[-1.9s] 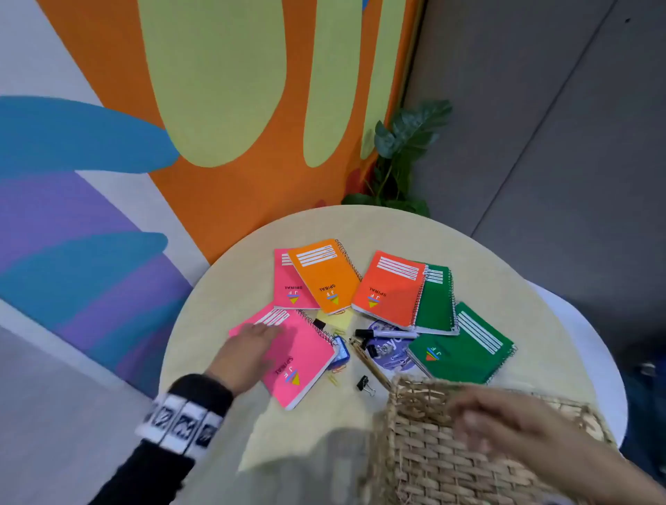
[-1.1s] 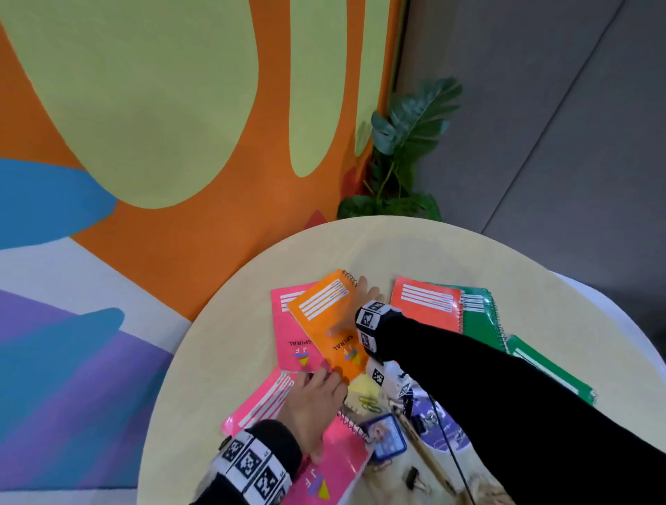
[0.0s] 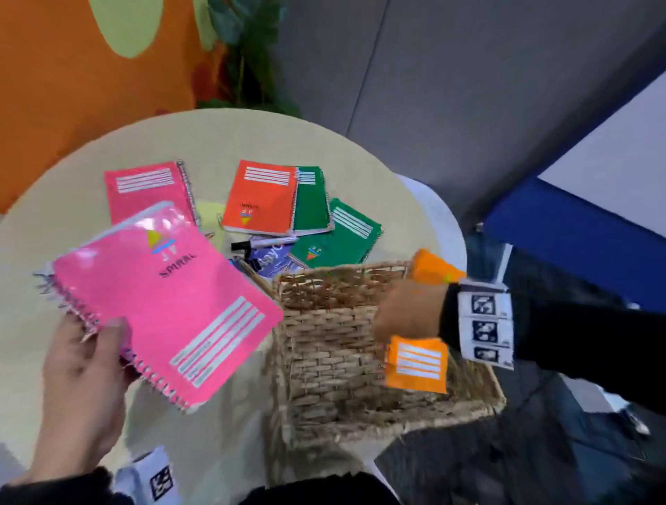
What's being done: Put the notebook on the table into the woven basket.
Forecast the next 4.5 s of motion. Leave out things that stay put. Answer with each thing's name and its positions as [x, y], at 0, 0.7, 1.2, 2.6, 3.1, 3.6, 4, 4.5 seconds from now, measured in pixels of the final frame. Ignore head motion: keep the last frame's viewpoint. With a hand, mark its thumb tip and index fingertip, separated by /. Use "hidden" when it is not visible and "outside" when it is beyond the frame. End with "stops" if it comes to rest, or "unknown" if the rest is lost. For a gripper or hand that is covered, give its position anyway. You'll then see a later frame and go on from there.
pink spiral notebook: [166, 304] [289, 320] [408, 341] [386, 354] [386, 354] [386, 354] [386, 354] hidden
light orange spiral notebook: [423, 338] [375, 351] [375, 351] [375, 351] [375, 351] [375, 351] hidden hidden
pink spiral notebook: [149, 194] [149, 194] [149, 194] [149, 200] [151, 257] [154, 324] [236, 335] [403, 334]
red-orange spiral notebook: [261, 198] [261, 198] [261, 198] [257, 194] [303, 155] [429, 342] [396, 360] hidden
left hand: [122, 314]/[130, 319] [240, 311]/[255, 287] [245, 344]/[255, 328] [162, 182]/[179, 180] unknown
right hand: [389, 313]/[379, 322] [374, 286]/[360, 261] [427, 339]/[416, 324] [260, 195]/[283, 188] [316, 138]/[319, 136] [389, 306]/[403, 323] [374, 323]/[350, 320] [428, 340]/[415, 315]

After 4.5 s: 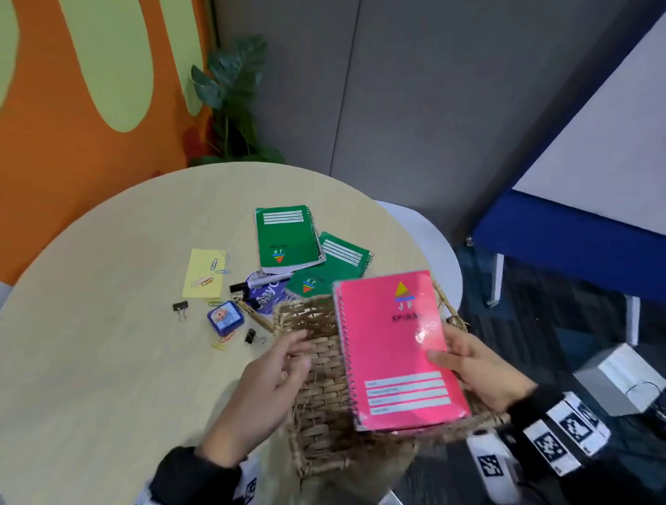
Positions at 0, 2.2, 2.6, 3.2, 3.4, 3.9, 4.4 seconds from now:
pink spiral notebook: [399, 351] [404, 407] [404, 407] [404, 407] [404, 407] [404, 407] hidden
green spiral notebook: [287, 237] hidden hidden [193, 380] [316, 378] [420, 370] [416, 374]
green spiral notebook: [333, 266] [330, 215] [352, 257] [411, 372] stops
right hand: [423, 353]/[408, 331] [351, 210]/[346, 203] unknown

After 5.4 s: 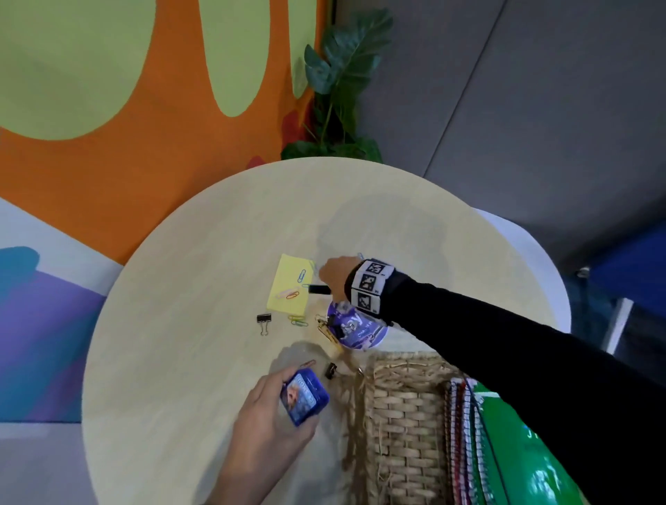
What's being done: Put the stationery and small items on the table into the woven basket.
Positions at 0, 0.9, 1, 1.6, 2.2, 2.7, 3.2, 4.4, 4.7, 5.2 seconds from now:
small blue box: [303, 396] [422, 408] [427, 415] hidden hidden [393, 414] stops
white marker with black cap: [331, 291] [431, 461] [433, 452] stops
black binder clip: [264, 320] [264, 320] [264, 320] [264, 320] [264, 320] [264, 318] [272, 323] [368, 428] [392, 454] [392, 454]
black binder clip: [331, 371] [331, 371] [331, 371] [331, 371] [331, 371] [366, 395] [415, 430] [409, 452] stops
left hand: [317, 424]/[312, 377] [426, 445]/[428, 386] [422, 435]/[423, 398] [427, 437]/[424, 428] [256, 310]/[272, 297] [259, 315]/[266, 316] [271, 333]/[275, 324] [428, 478]/[405, 420] [452, 430]/[440, 429] [296, 385]/[297, 375]
right hand: [334, 290]/[333, 285] [427, 419]/[432, 408] [448, 427]/[468, 435] outside [347, 343]/[337, 345] [327, 363]/[332, 354] [413, 441]/[403, 440] outside outside/[532, 496] [349, 375]/[336, 373]

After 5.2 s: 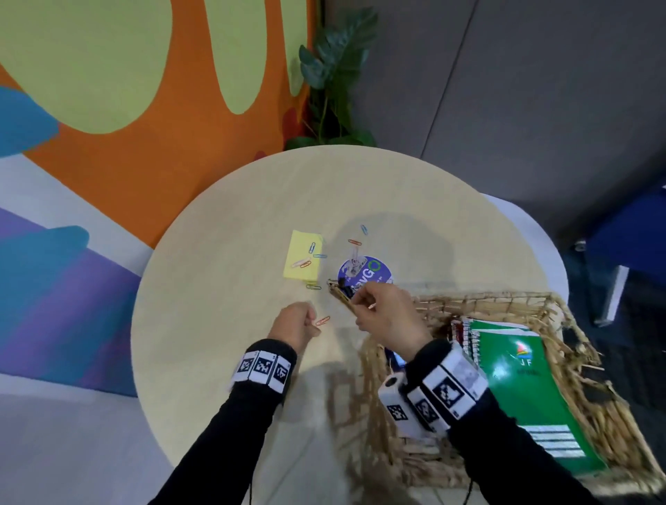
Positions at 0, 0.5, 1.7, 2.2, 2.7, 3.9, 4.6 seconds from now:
yellow paper clip: [311, 330] hidden [406, 385] hidden hidden hidden hidden
pale pink paper clip: [298, 263] [298, 263] [298, 263] [298, 263] [298, 263] [300, 266] [354, 303]
left hand: [316, 336]/[316, 326] [304, 334]/[304, 328] [409, 380]/[415, 379] unknown
right hand: [362, 308]/[351, 308] [328, 311]/[327, 312] [420, 394]/[411, 384] [514, 383]/[511, 372] [501, 373]/[503, 368] [328, 252]/[331, 250] [423, 391]/[420, 390]

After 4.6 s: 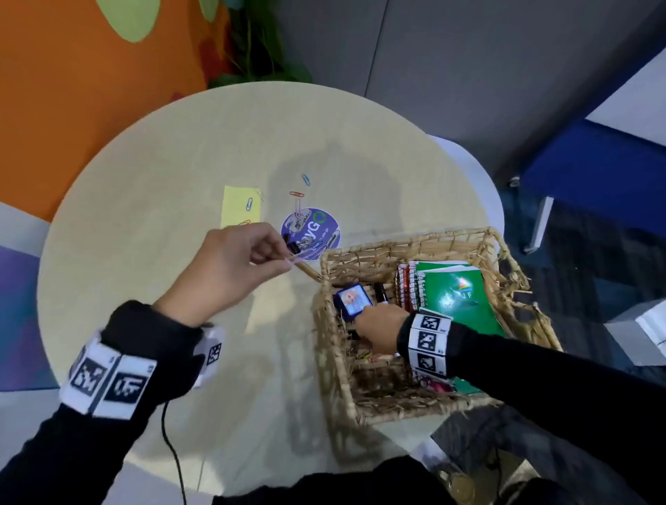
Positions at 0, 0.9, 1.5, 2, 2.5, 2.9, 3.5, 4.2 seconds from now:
wooden pen: [307, 270] [307, 270] [307, 270] [289, 256] [274, 286] [386, 290] [381, 300] [377, 310]
green paper clip: [255, 246] [255, 246] [255, 246] [254, 245] [264, 247] [271, 238] [344, 313] hidden
left hand: [292, 265]/[287, 260] [370, 370]/[367, 357] [238, 247]/[243, 242] [256, 246]/[257, 243] [263, 245]/[263, 246] [262, 238]/[267, 240] [328, 303]/[344, 315] [373, 360]/[366, 360]
right hand: [374, 335]/[372, 335] [467, 346]/[472, 343] [290, 260]/[286, 251] [298, 283]/[295, 265] [275, 306]/[279, 294] [389, 309]/[394, 317] [377, 305]/[379, 302] [445, 333]/[466, 339]

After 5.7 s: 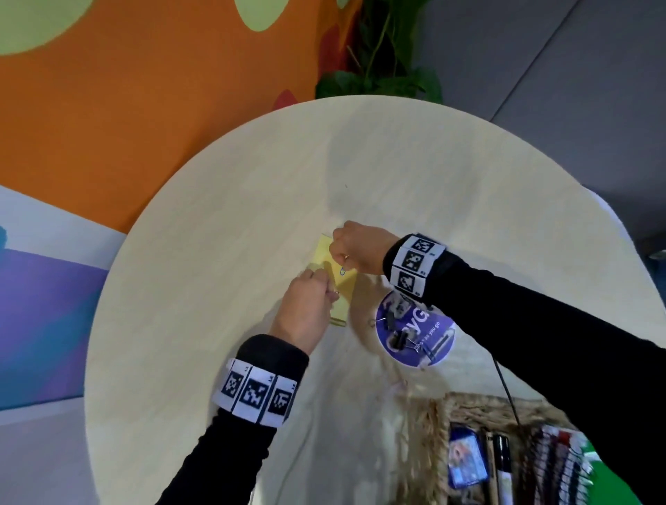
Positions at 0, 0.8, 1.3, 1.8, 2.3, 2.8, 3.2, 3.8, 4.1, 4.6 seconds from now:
red paper clip: [329, 288] outside outside hidden hidden hidden hidden hidden hidden hidden
pink paper clip: hidden [403, 401] [403, 401] [403, 401] [395, 381] [388, 363] [379, 396] [434, 440] outside hidden
black binder clip: [401, 343] [401, 343] [401, 343] [401, 343] [401, 343] [401, 343] [393, 340] [489, 442] hidden hidden
left hand: [331, 288]/[329, 291] [426, 504]/[429, 504] outside outside [409, 405]/[407, 404] [393, 391]/[389, 372] [376, 394]/[370, 395] [429, 444]/[428, 440] outside outside
right hand: [350, 262]/[347, 266] outside outside outside outside [472, 324]/[454, 320] [397, 362]/[414, 331] [501, 476]/[508, 447] outside/[471, 497] outside

